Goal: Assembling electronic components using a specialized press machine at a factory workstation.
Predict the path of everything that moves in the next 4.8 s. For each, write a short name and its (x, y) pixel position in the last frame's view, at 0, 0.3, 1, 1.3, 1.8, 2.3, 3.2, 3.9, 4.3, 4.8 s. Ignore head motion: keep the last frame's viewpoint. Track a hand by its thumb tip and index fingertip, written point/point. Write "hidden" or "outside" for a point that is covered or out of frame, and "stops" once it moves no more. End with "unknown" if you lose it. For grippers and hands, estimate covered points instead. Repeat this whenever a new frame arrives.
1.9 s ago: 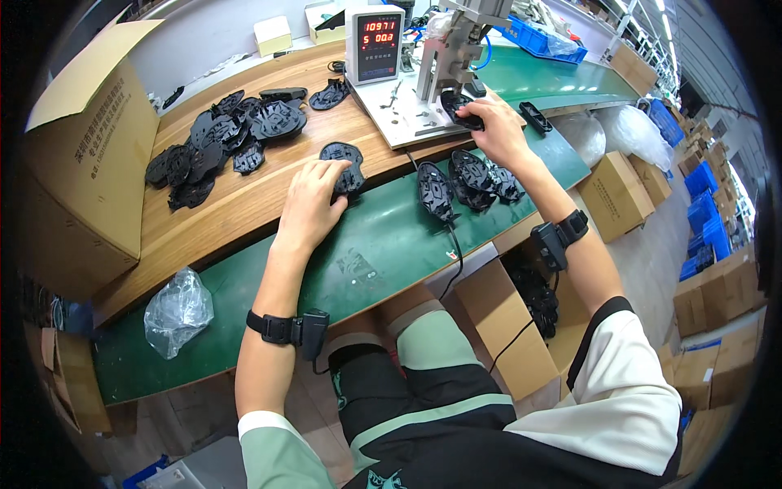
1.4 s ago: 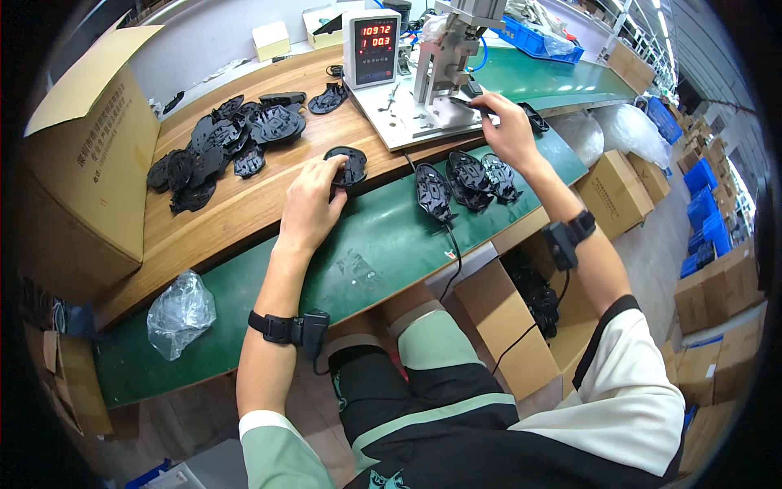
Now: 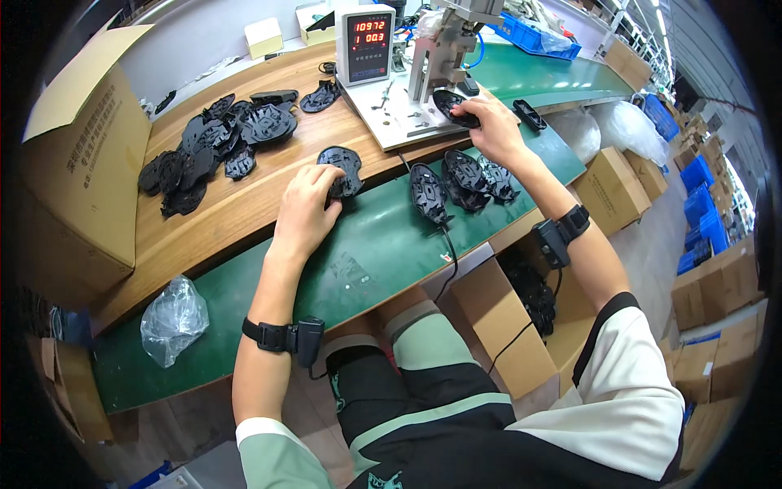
black plastic mouse base: (455, 108) (455, 107) (454, 108) (454, 108) (454, 107) (453, 103) (418, 184) (467, 171) (467, 174) (474, 178)
small stack of black mouse bases: (428, 193) (428, 193) (428, 193) (428, 193) (428, 193) (428, 193) (428, 193) (428, 193) (421, 194) (456, 170)
pile of black mouse bases: (474, 178) (474, 178) (474, 178) (474, 178) (474, 178) (474, 178) (474, 178) (474, 178) (480, 191) (489, 199)
left hand: (332, 201)/(340, 174) (332, 201)/(339, 173) (332, 202)/(340, 172) (334, 201)/(340, 172) (334, 202)/(340, 173) (337, 195)/(337, 169) (358, 160)/(362, 151) (399, 123)/(397, 114) (415, 232)/(427, 205) (471, 238)/(473, 191)
right hand: (478, 127)/(459, 112) (477, 126)/(460, 111) (478, 125)/(459, 111) (477, 124)/(459, 111) (477, 124)/(459, 111) (474, 123)/(455, 113) (451, 210)/(436, 202) (469, 212)/(474, 166) (495, 195)/(492, 174) (474, 234)/(481, 192)

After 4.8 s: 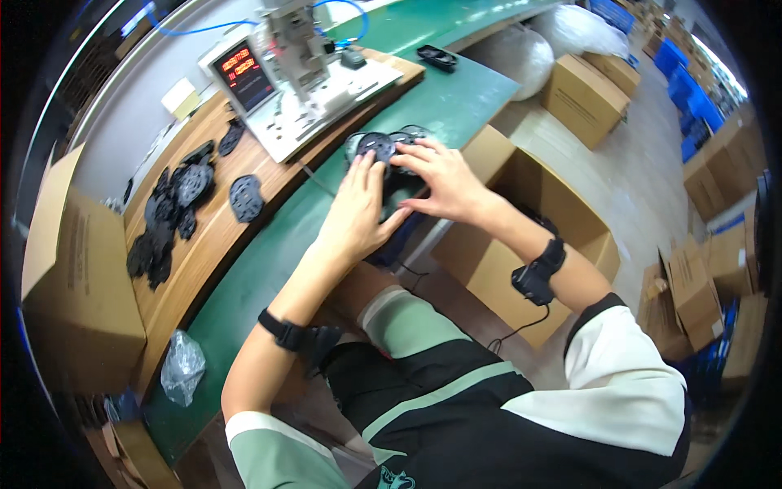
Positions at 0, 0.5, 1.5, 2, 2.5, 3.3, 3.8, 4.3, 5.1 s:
black plastic mouse base: (379, 149) (414, 185) hidden hidden hidden hidden hidden hidden hidden
black plastic mouse base: (246, 198) (246, 198) (246, 198) (246, 198) (266, 209) (342, 84) stops
black plastic mouse base: (194, 183) (194, 183) (194, 183) (194, 183) (194, 239) (227, 225) (229, 223) (238, 218) (229, 209)
small stack of black mouse bases: (358, 149) (381, 180) (525, 247) hidden hidden hidden hidden hidden hidden
pile of black mouse bases: (395, 165) (422, 186) (531, 243) hidden hidden hidden hidden hidden hidden
left hand: (398, 209)/(380, 163) (373, 226)/(384, 196) (526, 246)/(536, 226) (273, 221)/(262, 196) (213, 234)/(202, 226) (252, 240)/(240, 217) (252, 242)/(240, 217) (248, 241)/(239, 213) (231, 232)/(223, 207)
right hand: (405, 203)/(393, 159) (421, 215)/(401, 200) (535, 266)/(547, 243) (359, 243)/(326, 206) (296, 216)/(283, 199) (377, 88)/(345, 82) (374, 92)/(345, 91) stops

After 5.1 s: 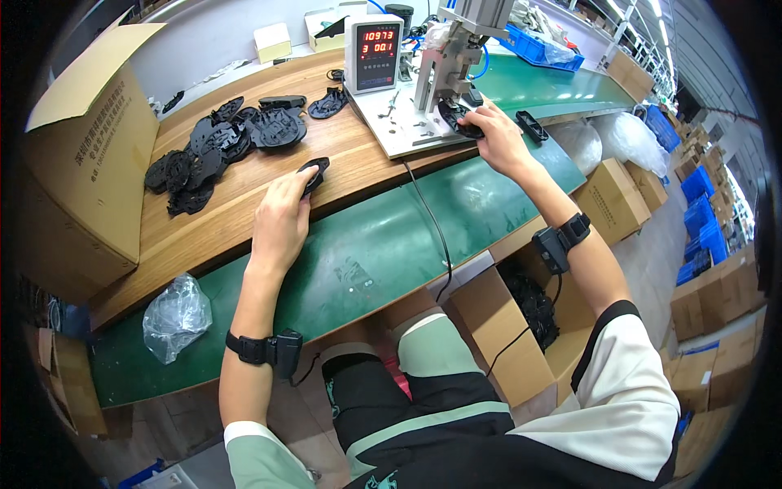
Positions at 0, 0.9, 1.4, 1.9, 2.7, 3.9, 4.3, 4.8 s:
black plastic mouse base: (459, 117) (456, 117) (518, 147) (552, 322) hidden hidden hidden hidden
black plastic mouse base: (314, 175) (312, 176) (455, 129) (463, 114) (463, 106) (457, 119) (458, 117) (569, 279)
black plastic mouse base: (276, 127) (276, 127) (276, 127) (276, 127) (276, 127) (353, 163) (348, 160) (421, 138)
left hand: (304, 198)/(310, 170) (297, 203)/(312, 171) (436, 159)/(457, 138) (450, 135)/(468, 121) (450, 138)/(463, 97) (347, 179)/(347, 160) (349, 171)/(352, 149) (416, 166)/(434, 145)
right hand: (483, 135)/(464, 122) (481, 134)/(463, 123) (528, 172)/(524, 152) (546, 323)/(548, 314) (457, 139)/(456, 116) (465, 136)/(457, 122) (469, 128)/(460, 117) (568, 285)/(573, 280)

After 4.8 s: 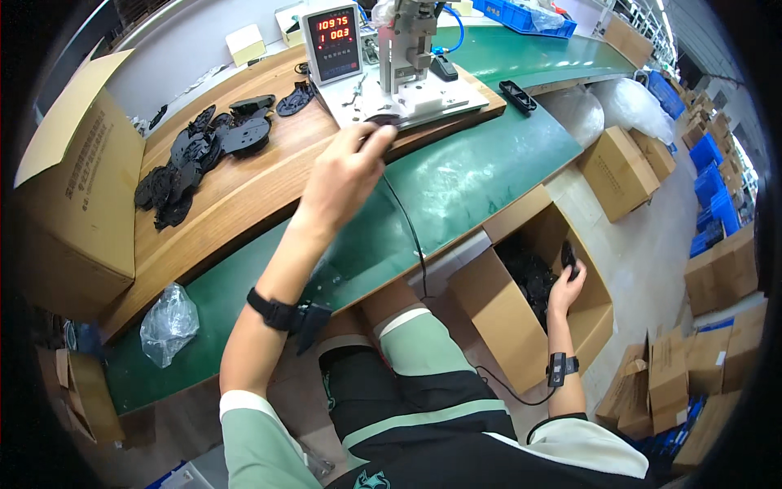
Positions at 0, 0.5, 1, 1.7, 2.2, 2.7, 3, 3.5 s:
black plastic mouse base: (380, 125) (417, 97) (418, 92) (420, 101) stops
black plastic mouse base: (244, 136) (244, 136) (244, 136) (244, 136) (261, 138) (286, 141) (307, 136) (302, 145)
left hand: (378, 154)/(391, 130) (423, 117)/(433, 102) (417, 117)/(434, 88) (235, 152)/(226, 139) (246, 149)/(231, 156) (257, 149)/(240, 149) (309, 153)/(287, 132) (300, 158)/(291, 130)
right hand: (569, 265)/(575, 259) (538, 313)/(540, 305) (507, 205)/(507, 179) (435, 118)/(426, 104) (442, 114)/(431, 103) stops

